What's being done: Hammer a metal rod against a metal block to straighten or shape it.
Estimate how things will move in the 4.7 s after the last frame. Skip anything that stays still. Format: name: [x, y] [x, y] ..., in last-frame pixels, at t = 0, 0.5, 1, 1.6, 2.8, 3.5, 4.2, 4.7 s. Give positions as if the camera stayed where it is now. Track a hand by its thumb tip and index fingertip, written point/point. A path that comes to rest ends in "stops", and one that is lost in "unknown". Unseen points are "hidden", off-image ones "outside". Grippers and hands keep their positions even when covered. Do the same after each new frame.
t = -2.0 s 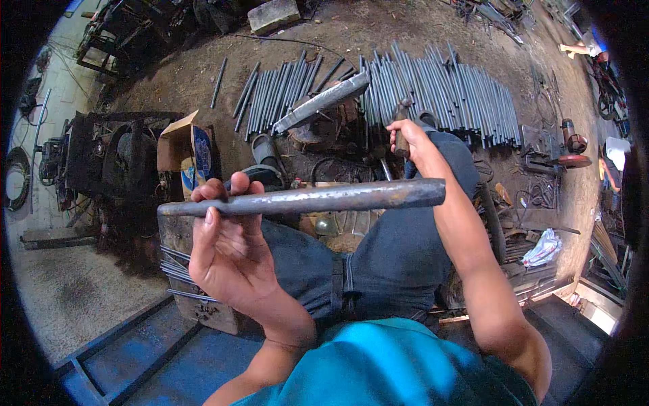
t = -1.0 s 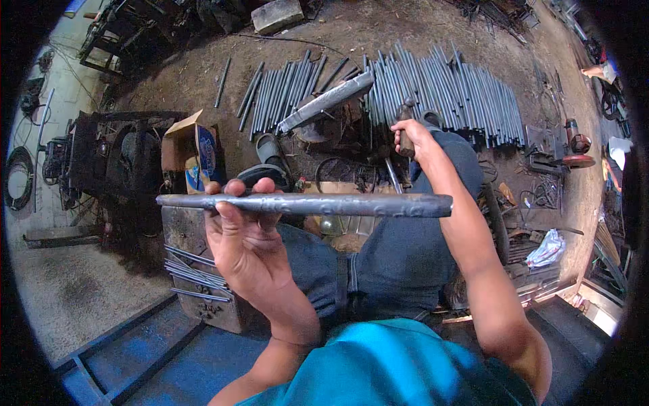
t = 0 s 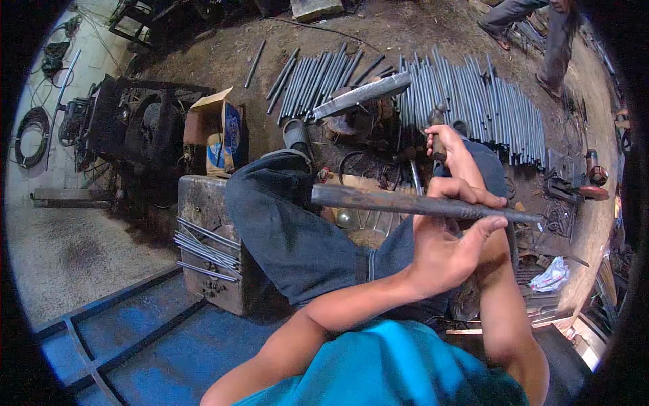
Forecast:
ball-peen hammer with wooden handle: [438, 132] [433, 133] [431, 131] [438, 128] [489, 142] [494, 146] [492, 126] [476, 128]
gray metal rod: [431, 206] [405, 188] [291, 107] hidden hidden hidden hidden hidden
gray metal rod: hidden hidden hidden hidden hidden [428, 93] [435, 86] [363, 135]
left hand: [497, 219]/[469, 196] [429, 184]/[400, 166] [299, 83]/[298, 90] [310, 124]/[315, 126] [421, 107]/[417, 103] [437, 105]/[426, 100] [437, 145]/[439, 138] [367, 146]/[362, 154]
right hand: [444, 139]/[443, 137] [421, 130]/[423, 134] [420, 131]/[423, 134] [426, 128]/[427, 133] [484, 143]/[483, 149] [492, 150]/[487, 152] [483, 131]/[481, 130] [456, 151]/[462, 141]

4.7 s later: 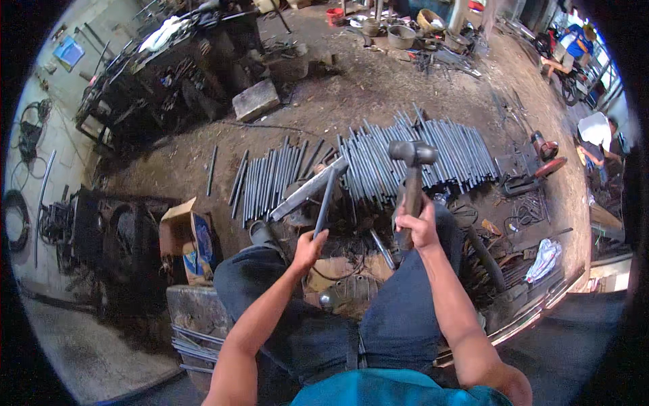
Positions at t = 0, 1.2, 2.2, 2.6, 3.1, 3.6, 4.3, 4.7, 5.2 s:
ball-peen hammer with wooden handle: [412, 189] [349, 165] [317, 142] [346, 141] [319, 128] [365, 180] [358, 169] [350, 122] [353, 196]
left hand: [326, 232]/[324, 240] [316, 213]/[315, 230] [311, 218]/[309, 236] stops
right hand: [399, 216]/[403, 204] [339, 178]/[347, 178] [309, 155]/[316, 152] [319, 141]/[323, 140] [310, 153]/[318, 154] [353, 190]/[357, 192] [337, 177]/[343, 175] [337, 140]/[344, 136] [344, 206]/[347, 206]

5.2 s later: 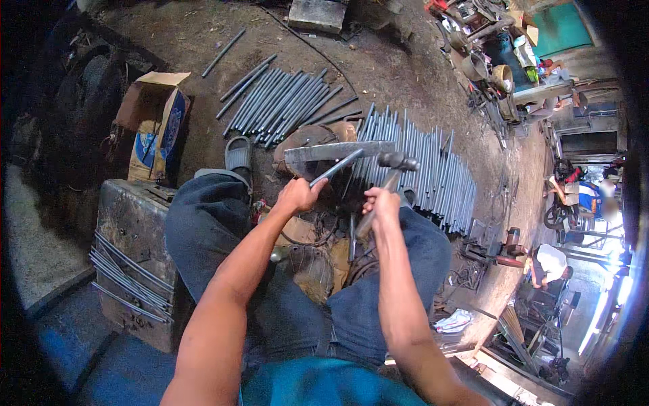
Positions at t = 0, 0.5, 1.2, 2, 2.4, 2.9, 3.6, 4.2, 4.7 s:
ball-peen hammer with wooden handle: [385, 189] [556, 174] [557, 150] [579, 157] [392, 164] [538, 153] [562, 140] [570, 103] [439, 144]
right hand: [370, 190]/[372, 193] [537, 135]/[545, 142] [536, 126]/[543, 131] [572, 121]/[576, 130] [379, 180]/[384, 178] [508, 94]/[516, 108] [551, 93]/[551, 111] [574, 56]/[567, 60] [421, 157]/[426, 155]

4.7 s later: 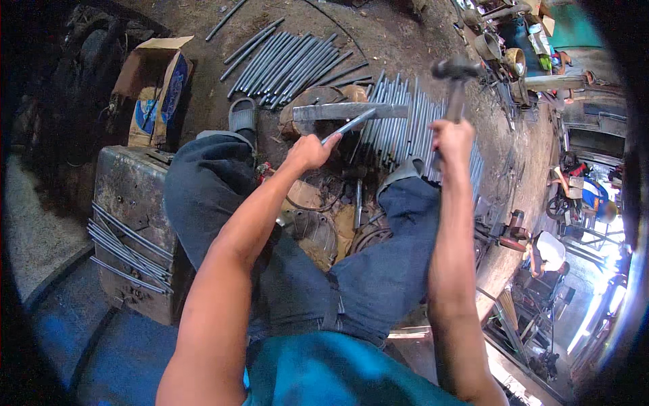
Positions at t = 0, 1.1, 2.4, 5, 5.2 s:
ball-peen hammer with wooden handle: [453, 112] [598, 88] [546, 81] hidden [483, 142]
left hand: [338, 136]/[313, 152] [337, 139]/[314, 151] [339, 133]/[317, 151] [326, 128]/[305, 147] [337, 128]/[316, 145]

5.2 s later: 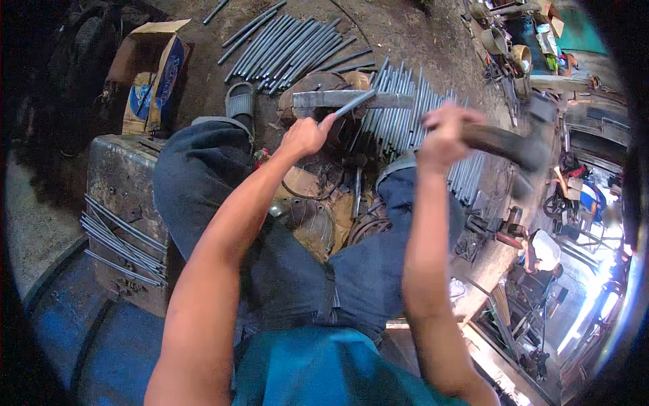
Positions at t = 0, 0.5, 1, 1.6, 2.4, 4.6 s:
ball-peen hammer with wooden handle: [492, 140] [593, 152] [493, 134] [573, 104] [577, 125] [600, 89]
left hand: [339, 116]/[316, 132] [342, 127]/[316, 140] [338, 117]/[314, 133] [329, 116]/[304, 134] [330, 121]/[305, 139] [326, 120]/[302, 139]
right hand: [451, 119]/[455, 119] [579, 127]/[583, 129] [453, 113]/[460, 118] [544, 59]/[550, 74] [558, 87]/[552, 88] [585, 68]/[583, 62]

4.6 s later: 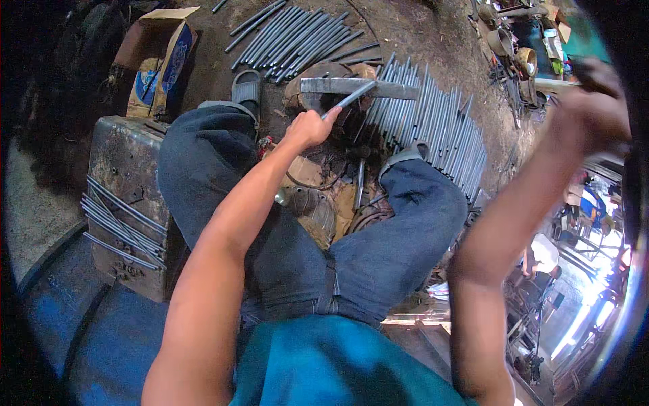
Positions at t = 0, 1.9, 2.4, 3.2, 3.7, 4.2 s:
ball-peen hammer with wooden handle: [603, 91] [579, 75] [413, 121] [410, 85] [601, 93] [583, 69]
left hand: [339, 109]/[313, 127] [347, 110]/[321, 124] [344, 111]/[319, 127] [346, 105]/[327, 135] stops
right hand: [589, 71]/[588, 66] [565, 54]/[556, 45] [393, 136]/[391, 134] [395, 104]/[401, 105] unknown

